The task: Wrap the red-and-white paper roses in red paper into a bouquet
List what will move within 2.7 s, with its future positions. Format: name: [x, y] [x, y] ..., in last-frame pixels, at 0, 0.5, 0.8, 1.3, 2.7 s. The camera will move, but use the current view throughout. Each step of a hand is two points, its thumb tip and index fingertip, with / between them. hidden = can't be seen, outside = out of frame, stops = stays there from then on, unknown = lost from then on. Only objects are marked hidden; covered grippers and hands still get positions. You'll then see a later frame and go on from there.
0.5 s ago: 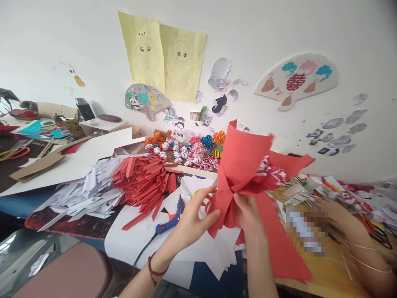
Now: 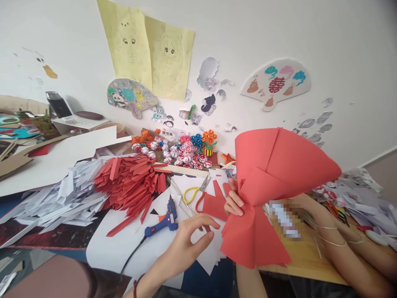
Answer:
red-wrapped paper rose bouquet: [268, 183] [307, 198] [313, 199] [286, 183] [224, 150]
small red paper rectangle: [215, 207] [215, 207] [246, 207] [247, 209] [244, 185]
left hand: [213, 232]/[220, 229] [208, 223]/[215, 223] [220, 214]/[223, 213] [226, 222]/[225, 211] [215, 182]/[212, 178]

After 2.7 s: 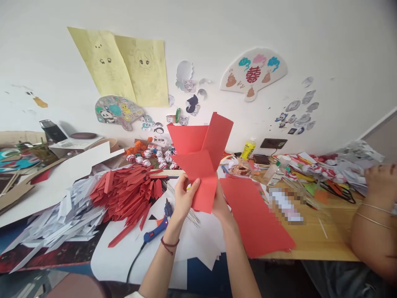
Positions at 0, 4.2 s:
red-wrapped paper rose bouquet: [202, 147] [206, 158]
left hand: [199, 180]/[197, 177] [204, 192]/[207, 192]
right hand: [201, 188]/[207, 167] [207, 183]/[221, 168]

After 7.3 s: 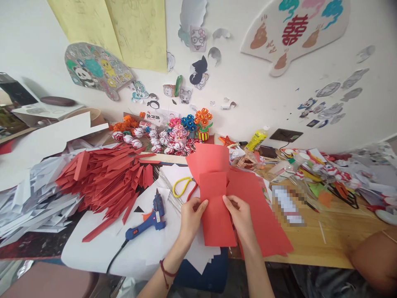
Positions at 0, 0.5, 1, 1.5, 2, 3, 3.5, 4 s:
red-wrapped paper rose bouquet: [208, 162] [208, 162] [208, 162] [208, 162] [208, 162] [208, 162] [210, 172] [212, 172]
small red paper rectangle: [216, 209] [220, 212] [221, 208] [218, 205] [219, 201] [222, 192] [226, 190] [230, 187]
left hand: [208, 199]/[207, 208] [210, 197]/[210, 204] [213, 196]/[213, 199] [208, 192]/[208, 204] [212, 197]/[212, 202] [215, 198]/[214, 201] [219, 199]/[219, 200] [226, 198]/[224, 192]
right hand: [224, 196]/[222, 203] [228, 197]/[229, 203] [228, 201]/[232, 193] [228, 194]/[225, 198] [227, 191]/[227, 195] [228, 198]/[232, 196] [230, 202]/[229, 203] [230, 206]/[235, 194]

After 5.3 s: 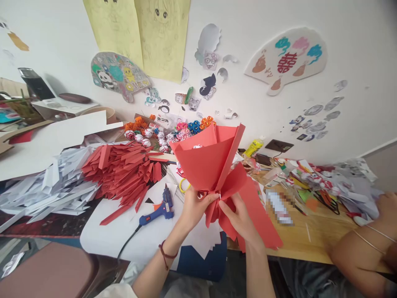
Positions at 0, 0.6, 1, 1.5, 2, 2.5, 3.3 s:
red-wrapped paper rose bouquet: [208, 164] [216, 159] [215, 157] [220, 159] [223, 160] [228, 160] [224, 159]
small red paper rectangle: [232, 186] [233, 179] [231, 176] hidden hidden hidden hidden
left hand: [218, 192]/[213, 190] [212, 185]/[215, 183] [207, 184]/[211, 178] [211, 185]/[208, 175] [210, 185]/[202, 171] stops
right hand: [220, 199]/[217, 187] [214, 187]/[213, 182] [214, 184]/[213, 180] [217, 183]/[211, 187] [217, 185]/[211, 183] [218, 188]/[219, 182] [213, 184]/[218, 176]

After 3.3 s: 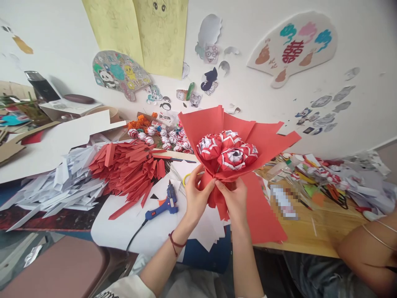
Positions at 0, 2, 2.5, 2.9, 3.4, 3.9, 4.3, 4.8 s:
red-wrapped paper rose bouquet: [226, 153] [192, 150] [185, 151] [194, 157] [230, 154] [230, 161] [247, 167] [237, 164]
small red paper rectangle: hidden [212, 177] [204, 184] [219, 183] [244, 177] [232, 182] [241, 188] [239, 183]
right hand: [216, 180]/[221, 172] [219, 191]/[222, 184] [216, 193]/[220, 187] [222, 189]/[224, 186] [224, 180]/[229, 174] unknown

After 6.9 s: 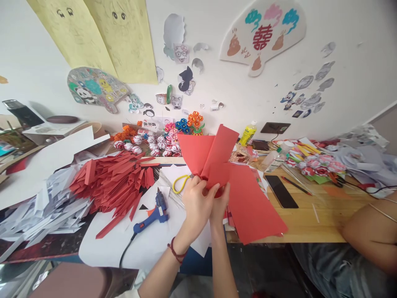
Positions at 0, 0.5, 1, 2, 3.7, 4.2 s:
red-wrapped paper rose bouquet: [208, 157] [213, 158] [204, 157] [195, 161] [210, 167] [211, 167]
small red paper rectangle: [218, 175] [222, 177] [217, 176] [209, 174] hidden hidden
left hand: [215, 185]/[210, 193] [209, 186]/[202, 176] [216, 192]/[201, 175] [208, 187]/[199, 176] [209, 207]/[212, 189] [213, 205]/[212, 188]

